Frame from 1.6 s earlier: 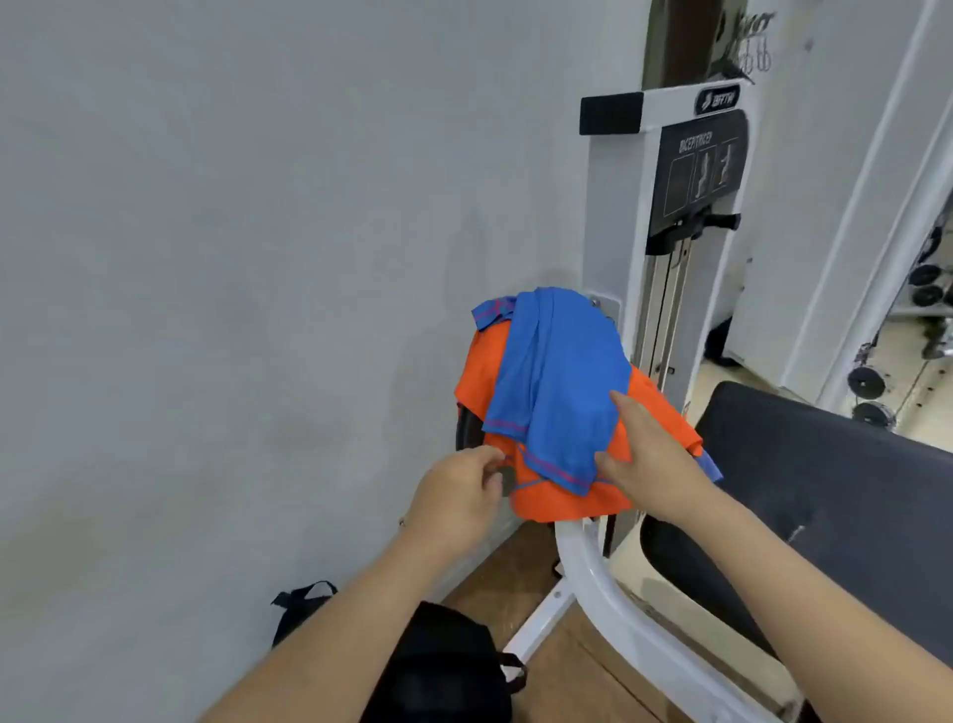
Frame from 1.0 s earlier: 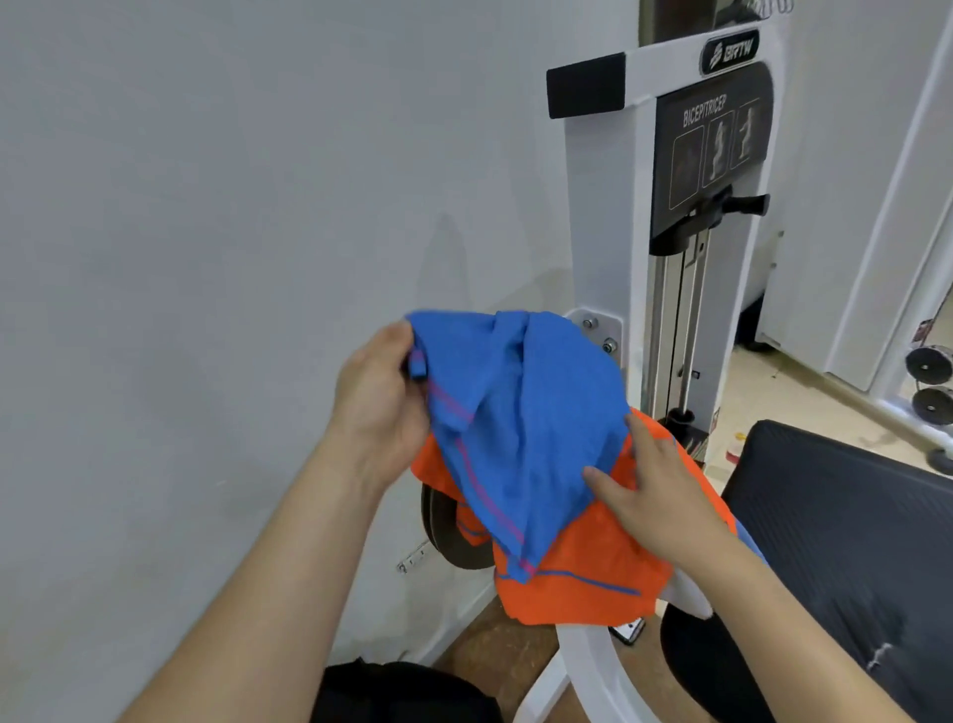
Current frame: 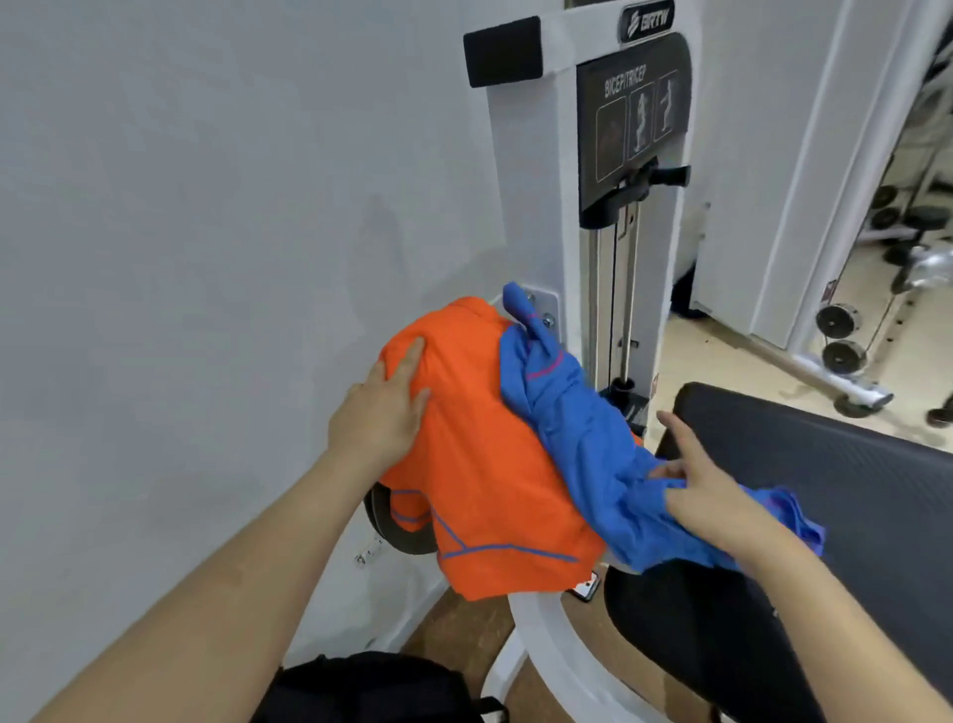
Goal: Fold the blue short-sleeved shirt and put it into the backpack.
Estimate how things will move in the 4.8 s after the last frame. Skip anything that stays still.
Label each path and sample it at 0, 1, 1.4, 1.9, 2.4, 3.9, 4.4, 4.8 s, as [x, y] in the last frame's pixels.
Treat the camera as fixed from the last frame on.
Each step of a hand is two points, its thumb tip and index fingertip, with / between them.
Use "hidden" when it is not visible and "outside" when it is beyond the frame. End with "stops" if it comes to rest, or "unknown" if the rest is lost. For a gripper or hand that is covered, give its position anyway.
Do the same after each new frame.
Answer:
blue short-sleeved shirt: [610, 455] outside hidden hidden hidden hidden hidden outside
left hand: [427, 386]/[414, 332] outside outside unknown
right hand: [651, 491]/[637, 414] outside outside outside outside unknown

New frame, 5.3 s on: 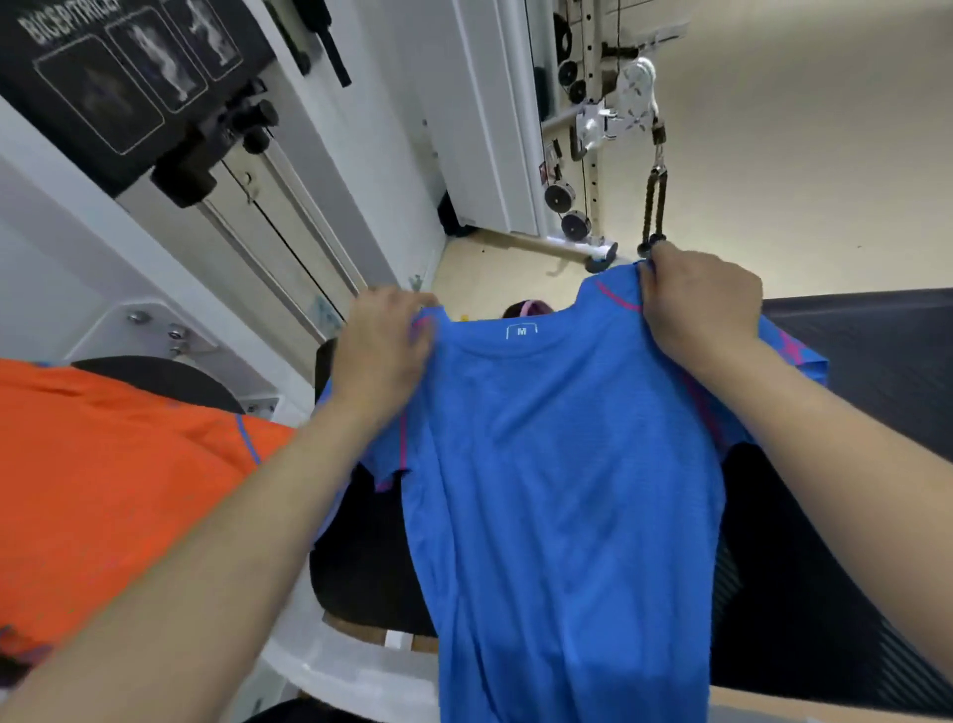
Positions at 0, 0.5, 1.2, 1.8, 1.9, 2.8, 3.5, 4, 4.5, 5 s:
blue short-sleeved shirt: [566, 499] [560, 502] [539, 550] [550, 563] [557, 556] [589, 549] [626, 496] [598, 483] [632, 513] [609, 522]
left hand: [427, 321]/[428, 303] [503, 346]/[504, 311] [415, 665]/[398, 649] [387, 674]/[402, 649] [367, 660]/[364, 658] [561, 430]/[548, 366] [764, 344]/[740, 286] [885, 325]/[792, 277] [725, 318]/[713, 289] [480, 413]/[488, 389]
right hand: [654, 253]/[665, 261] [552, 425]/[561, 370] [606, 459]/[622, 393] [735, 702]/outside outside [751, 352]/[830, 291] [907, 218]/[908, 227] [808, 224]/[790, 238] [733, 284]/[708, 285] [699, 303]/[683, 270]

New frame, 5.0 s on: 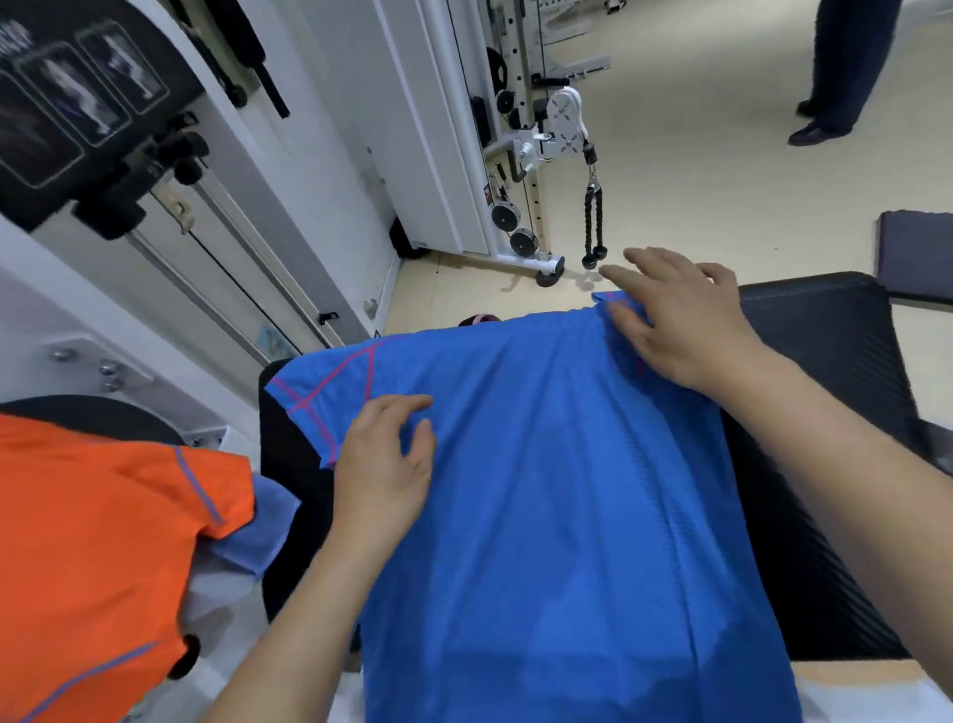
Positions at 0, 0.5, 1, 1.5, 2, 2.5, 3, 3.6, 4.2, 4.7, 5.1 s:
blue short-sleeved shirt: [551, 514] [528, 512] [531, 513] [535, 516] [524, 529] [538, 515] [539, 524] [516, 605] [483, 607] [510, 469] [508, 377]
left hand: [421, 421]/[429, 397] [300, 381]/[286, 381] [319, 320]/[310, 304] [396, 386]/[380, 336] [353, 445]/[344, 419] [380, 695]/[383, 689] outside outside outside [253, 434]/[257, 440] [304, 285]/[312, 306]
right hand: [614, 301]/[600, 273] [436, 389]/[438, 349] [420, 395]/[428, 341] [440, 398]/[432, 340] [557, 490]/[555, 424] [761, 718]/[791, 687] outside outside outside [821, 309]/[798, 325] [702, 219]/[712, 239]

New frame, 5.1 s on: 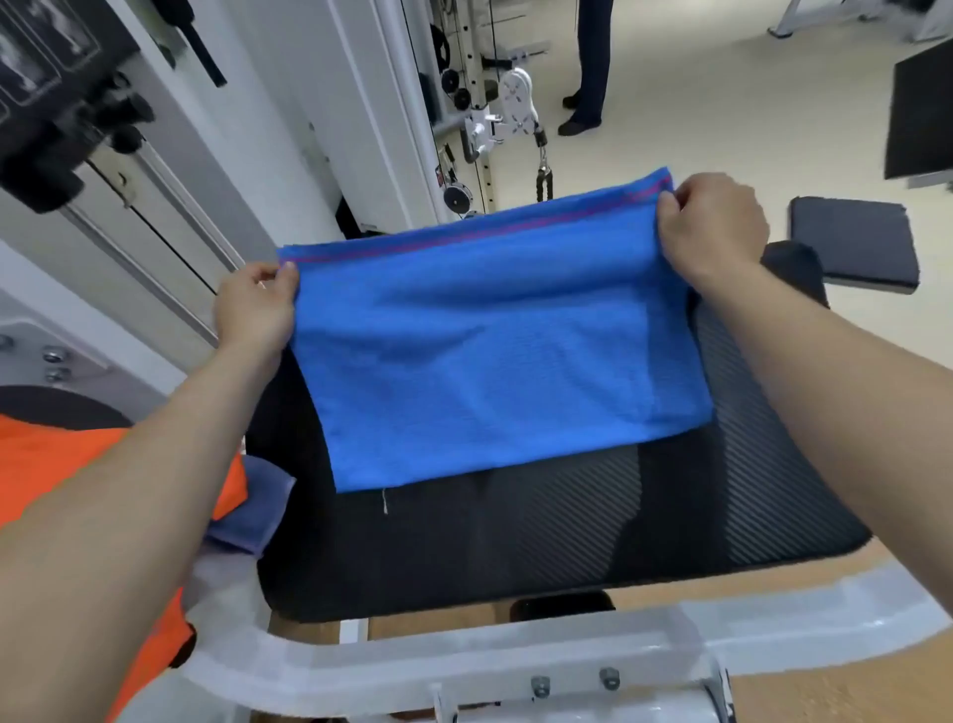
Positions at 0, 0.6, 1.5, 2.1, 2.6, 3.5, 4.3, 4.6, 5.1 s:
blue short-sleeved shirt: [499, 343] [505, 370] [519, 436] [523, 438] [524, 437] [522, 426] [556, 417] [563, 417] [580, 405]
left hand: [289, 256]/[297, 278] [358, 452]/[348, 453] [374, 559]/[361, 456] [358, 350]/[346, 329] [344, 356]/[336, 341] [338, 310]/[333, 299] [395, 339]/[382, 299] [405, 368]/[423, 290] [457, 380]/[493, 337]
right hand: [672, 191]/[678, 210] [661, 398]/[680, 404] [694, 500]/[695, 436] [653, 289]/[643, 257] [666, 270]/[658, 270] [641, 262]/[648, 221] [354, 421]/[384, 323] [428, 380]/[426, 325] [463, 375]/[462, 334]

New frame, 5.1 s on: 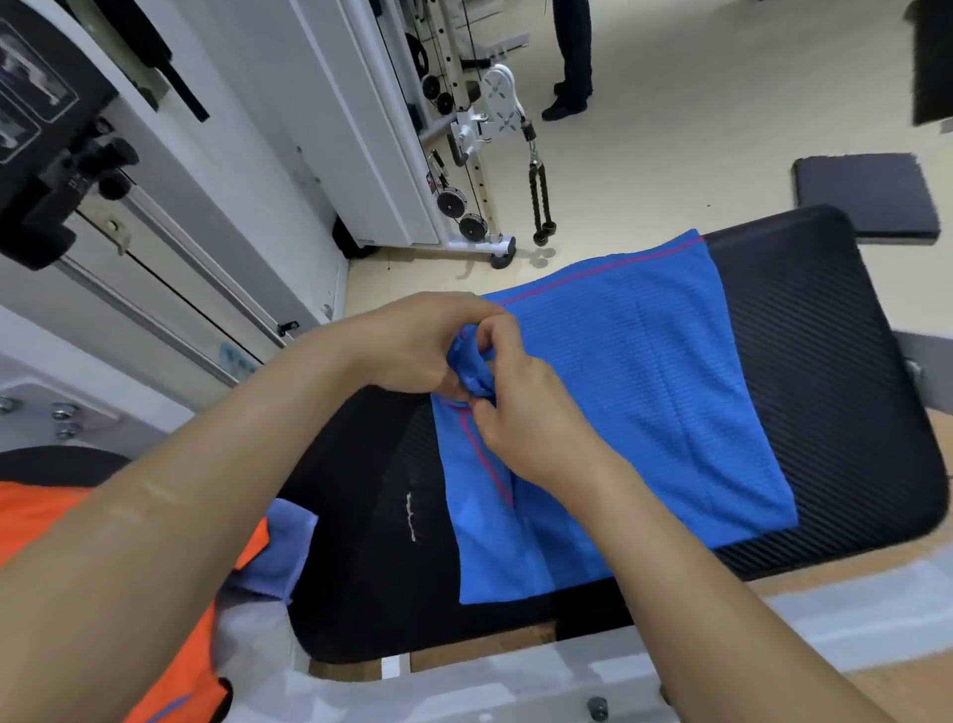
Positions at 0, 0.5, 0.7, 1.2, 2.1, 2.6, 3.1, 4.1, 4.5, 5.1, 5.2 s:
blue short-sleeved shirt: [610, 410] [631, 418] [637, 413] [636, 402] [662, 405] [638, 383] [633, 387] [686, 551] [680, 536] stops
left hand: [475, 397]/[509, 346] [525, 334]/[520, 324] [572, 311]/[570, 297] [695, 262]/[677, 245] [714, 259]/[698, 231] [672, 578]/[665, 538] [629, 575]/[646, 568] [604, 523]/[617, 535] [600, 453]/[583, 468] [595, 482]/[565, 461] [595, 489]/[566, 471]
right hand: [481, 390]/[475, 348] [505, 448]/[530, 424] [601, 469]/[647, 489] [747, 451]/[757, 461] [754, 452]/[782, 489] [768, 473]/[798, 448] [692, 584]/[673, 488] [756, 507]/[752, 512] [747, 451]/[750, 463] [735, 439]/[754, 428] [729, 435]/[743, 432]

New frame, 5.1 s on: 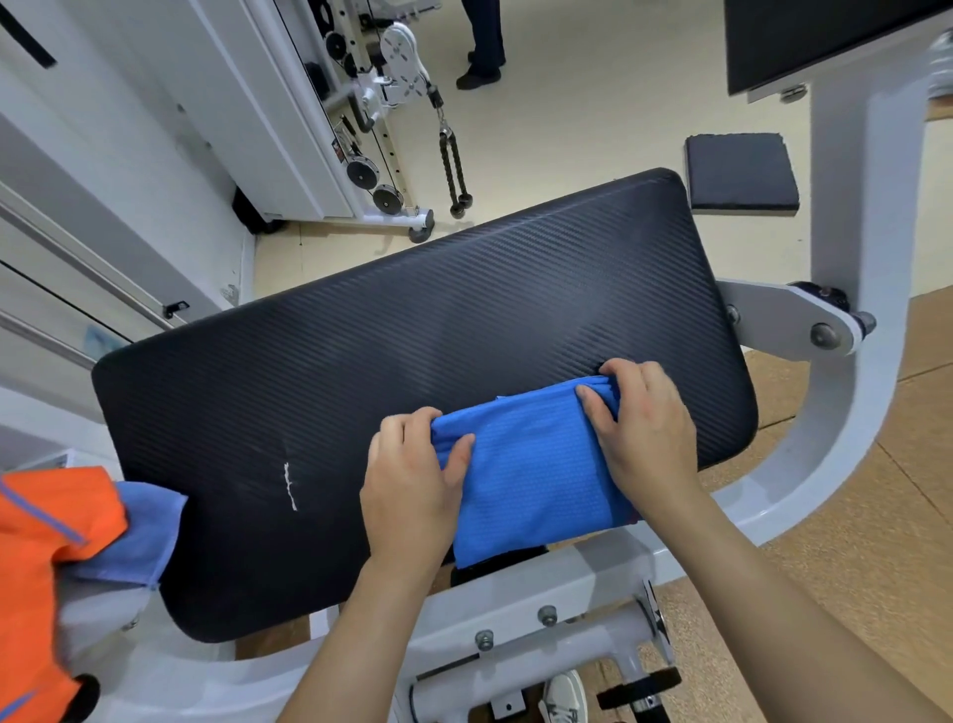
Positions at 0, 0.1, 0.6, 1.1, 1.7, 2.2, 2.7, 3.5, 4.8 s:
blue short-sleeved shirt: [532, 470] [537, 473] [531, 480] [393, 409] [457, 441] [467, 443] [452, 446] [447, 423] [453, 402]
left hand: [465, 434]/[439, 416] [467, 440]/[440, 427] [448, 467]/[445, 460] [416, 523]/[454, 494] [498, 548]/[511, 510] [421, 533]/[425, 523] [436, 529]/[437, 506] [384, 401]/[377, 459] [398, 445]/[404, 413]
right hand: [588, 383]/[606, 373] [583, 380]/[597, 378] [573, 456]/[555, 421] [504, 353]/[462, 368] [482, 462]/[468, 459] [491, 602]/[488, 512] [478, 495]/[489, 488] [479, 365]/[525, 405] [497, 418]/[487, 398]

